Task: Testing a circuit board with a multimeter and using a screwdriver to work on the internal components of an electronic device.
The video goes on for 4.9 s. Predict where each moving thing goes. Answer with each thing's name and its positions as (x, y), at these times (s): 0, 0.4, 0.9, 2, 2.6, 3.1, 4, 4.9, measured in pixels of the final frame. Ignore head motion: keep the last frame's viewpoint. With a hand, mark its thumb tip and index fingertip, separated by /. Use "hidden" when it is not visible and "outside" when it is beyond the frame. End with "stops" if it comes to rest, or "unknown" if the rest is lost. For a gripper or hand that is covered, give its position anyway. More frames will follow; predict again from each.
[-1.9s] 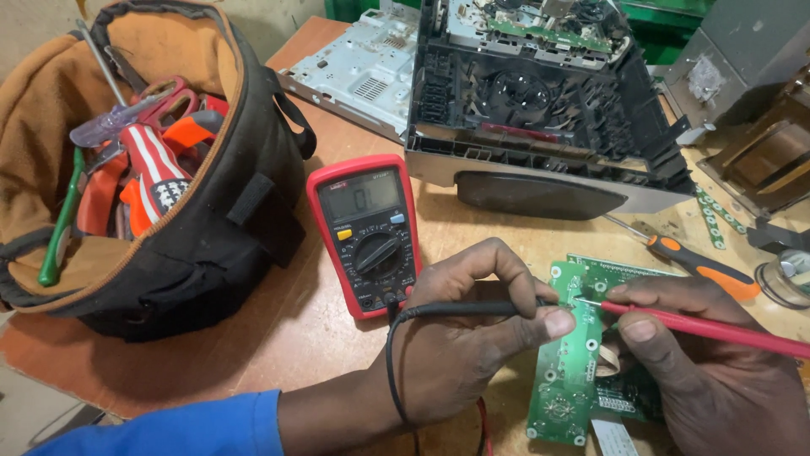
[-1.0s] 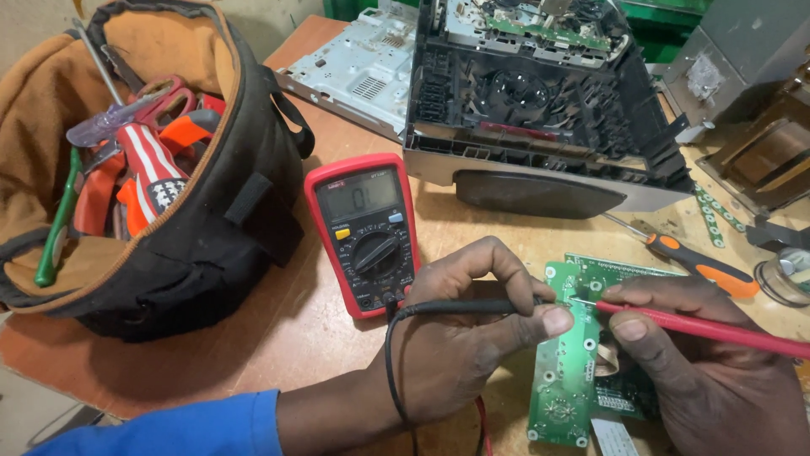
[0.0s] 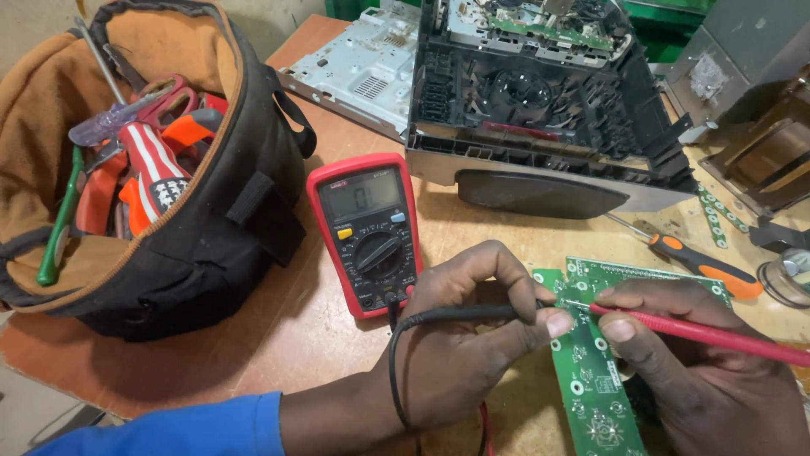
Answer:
black test probe: (477, 312) (483, 323) (481, 330) (485, 360) (485, 358) (482, 331) (481, 315) (479, 317)
red test probe: (700, 333) (699, 336) (705, 338) (725, 334) (723, 338) (730, 344) (723, 342) (712, 341)
narrow green circuit board: (586, 367) (588, 370) (583, 374) (581, 391) (579, 391) (578, 383) (572, 380) (566, 380)
left hand: (566, 320)/(525, 315) (563, 327)/(531, 327) (565, 335)/(528, 344) (574, 365)/(529, 386) (573, 366)/(533, 380) (576, 356)/(525, 348) (570, 345)/(523, 326) (567, 344)/(525, 329)
right hand: (610, 319)/(606, 301) (611, 320)/(609, 306) (610, 330)/(602, 315) (614, 331)/(618, 329) (619, 337)/(612, 325) stops

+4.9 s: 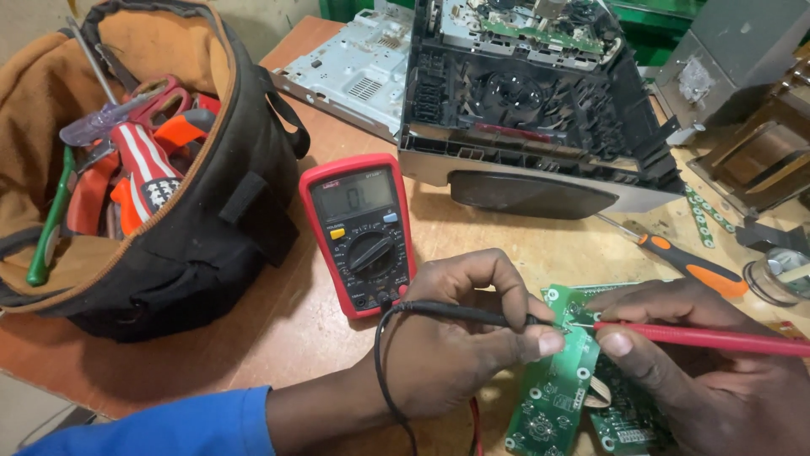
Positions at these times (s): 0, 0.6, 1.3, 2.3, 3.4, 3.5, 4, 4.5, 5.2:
black test probe: (472, 314) (468, 312) (465, 317) (467, 307) (465, 296) stops
narrow green circuit board: (557, 375) (559, 375) (552, 375) (552, 371) (541, 368) (541, 368) stops
left hand: (557, 340)/(517, 325) (553, 338)/(513, 322) (554, 342)/(516, 330) (559, 333)/(517, 316) (557, 317)/(515, 299) (559, 318)/(514, 299) (555, 313)/(511, 296) (554, 316)/(513, 298) (552, 319)/(506, 302)
right hand: (608, 329)/(604, 320) (609, 332)/(603, 318) (605, 334)/(604, 320) (619, 307)/(627, 300) (620, 315)/(621, 302) (622, 312)/(625, 300) (619, 310)/(621, 301) (617, 311)/(621, 301) (613, 316)/(619, 302)

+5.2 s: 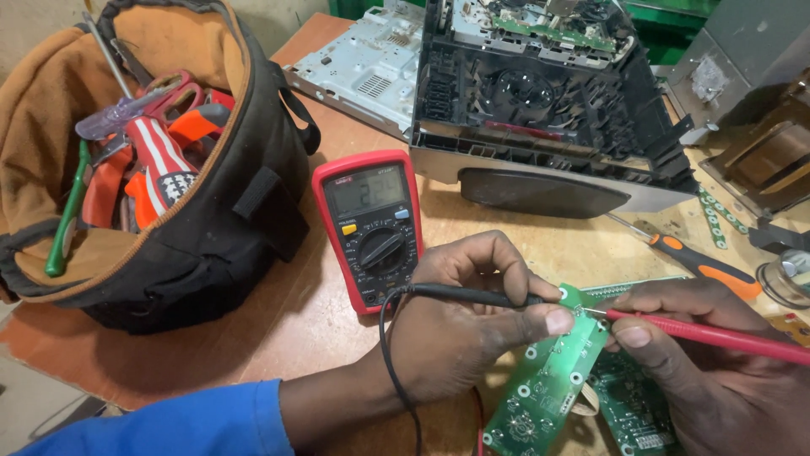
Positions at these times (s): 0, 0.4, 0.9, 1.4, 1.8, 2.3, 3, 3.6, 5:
black test probe: (472, 295) (472, 296) (463, 278) (457, 319) (531, 362) (468, 318) (477, 331) (579, 307) (581, 265)
red test probe: (706, 334) (707, 334) (777, 285) (682, 295) (640, 373) (567, 357) (544, 375) (612, 276) (610, 216)
narrow green circuit board: (548, 372) (549, 372) (532, 347) (541, 359) (551, 366) (563, 375) outside outside outside
large green circuit board with ribbon cables: (629, 376) (629, 376) (629, 376) (629, 376) (629, 376) (647, 358) outside outside hidden
left hand: (564, 319)/(517, 302) (563, 320)/(519, 301) (554, 286)/(508, 276) (554, 279)/(544, 274) (648, 323)/(619, 331) (562, 258)/(547, 305) (562, 283)/(528, 321) (624, 262)/(578, 287) (600, 214)/(619, 187)
right hand: (624, 317)/(630, 304) (624, 316)/(630, 302) (733, 259)/(690, 276) (652, 340)/(668, 413) (609, 413)/(656, 417) outside/(641, 285) outside outside (684, 275)/(681, 246)

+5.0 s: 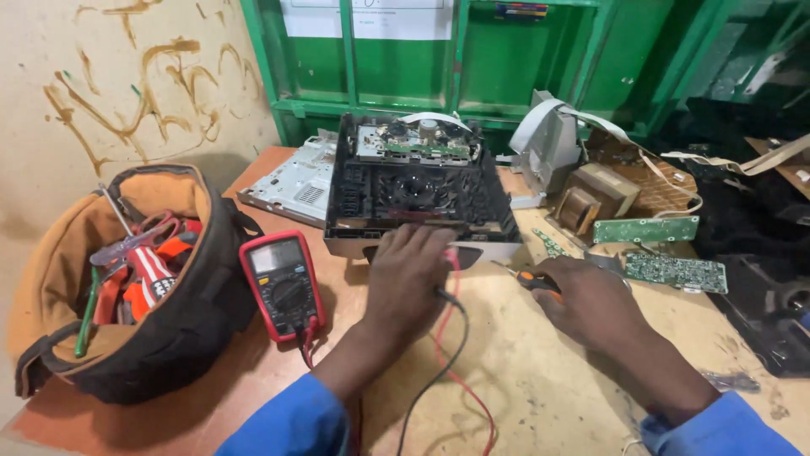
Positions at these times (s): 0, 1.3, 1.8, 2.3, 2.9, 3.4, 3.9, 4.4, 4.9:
red digital multimeter: (283, 285) (283, 285) (283, 285) (305, 304) (273, 204) (295, 178) (310, 176) stops
black test probe: (442, 293) (502, 333) (585, 424) (285, 292) hidden hidden hidden hidden hidden
red test probe: (452, 258) (508, 308) (409, 289) (288, 266) hidden hidden hidden hidden hidden
orange and black screwdriver: (532, 280) (580, 248) (574, 254) (603, 236) (595, 247) (594, 251) (592, 252) (595, 251) (509, 214)
black stereo chassis with cassette mechanism: (418, 190) (433, 226) (460, 268) (466, 271) (467, 273) (467, 280) (468, 281) (471, 278) (463, 279)
left hand: (446, 258)/(452, 239) (500, 313)/(498, 298) (599, 411)/(573, 350) (301, 279)/(288, 282) (322, 208)/(217, 167) (312, 173)/(284, 162) (281, 156)/(268, 150) (309, 167)/(291, 163) (311, 171)/(300, 179)
right hand: (536, 293)/(535, 273) (548, 248)/(560, 267) (566, 270)/(563, 268) (572, 259)/(595, 248) (572, 260)/(592, 265) (569, 264)/(597, 273) (567, 268)/(590, 262) (573, 265)/(591, 265) (498, 229)/(501, 219)

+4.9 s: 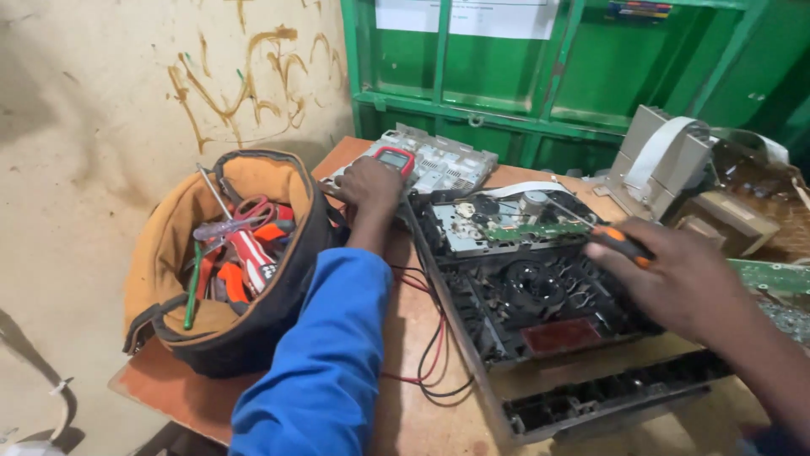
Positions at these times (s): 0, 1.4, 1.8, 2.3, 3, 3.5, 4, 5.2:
orange and black screwdriver: (611, 238) (562, 181) (661, 258) (658, 272) (506, 151) (427, 161) (463, 156) (671, 246)
black stereo chassis with cassette mechanism: (544, 301) (544, 301) (548, 298) (548, 300) (540, 296) (540, 296) (540, 296) (557, 324)
left hand: (386, 167)/(373, 173) (384, 167)/(380, 152) (349, 157)/(351, 139) (426, 183)/(431, 195) (377, 180)/(365, 171) (375, 179)/(376, 182) (376, 177)/(373, 176) (421, 265)/(415, 267)
right hand: (595, 253)/(596, 241) (548, 195)/(555, 199) (641, 270)/(638, 271) (640, 283)/(642, 282) (500, 172)/(508, 173) (420, 176)/(437, 176) (450, 172)/(474, 180) (648, 258)/(654, 247)

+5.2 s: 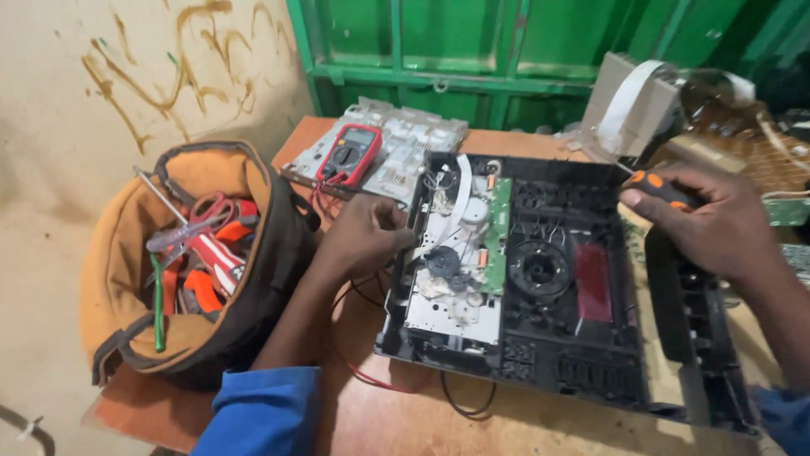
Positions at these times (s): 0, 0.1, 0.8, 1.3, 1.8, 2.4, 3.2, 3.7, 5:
orange and black screwdriver: (652, 185) (645, 188) (644, 268) (659, 312) (645, 327) (653, 326) (665, 360) (577, 333) (592, 283)
black stereo chassis with cassette mechanism: (551, 276) (549, 278) (545, 278) (528, 276) stops
left hand: (407, 236)/(402, 239) (407, 240)/(397, 246) (434, 261)/(388, 270) (525, 313)/(542, 284) (523, 340)/(531, 340) (524, 344)/(532, 346) (529, 340)/(534, 339) (502, 344)/(515, 323) (497, 331)/(508, 333)
right hand: (630, 200)/(635, 188) (624, 205)/(627, 188) (619, 305)/(627, 248) (618, 326)/(614, 301) (609, 336)/(615, 308) (621, 344)/(619, 291) (659, 383)/(639, 368) (518, 356)/(558, 326) (535, 307)/(600, 266)

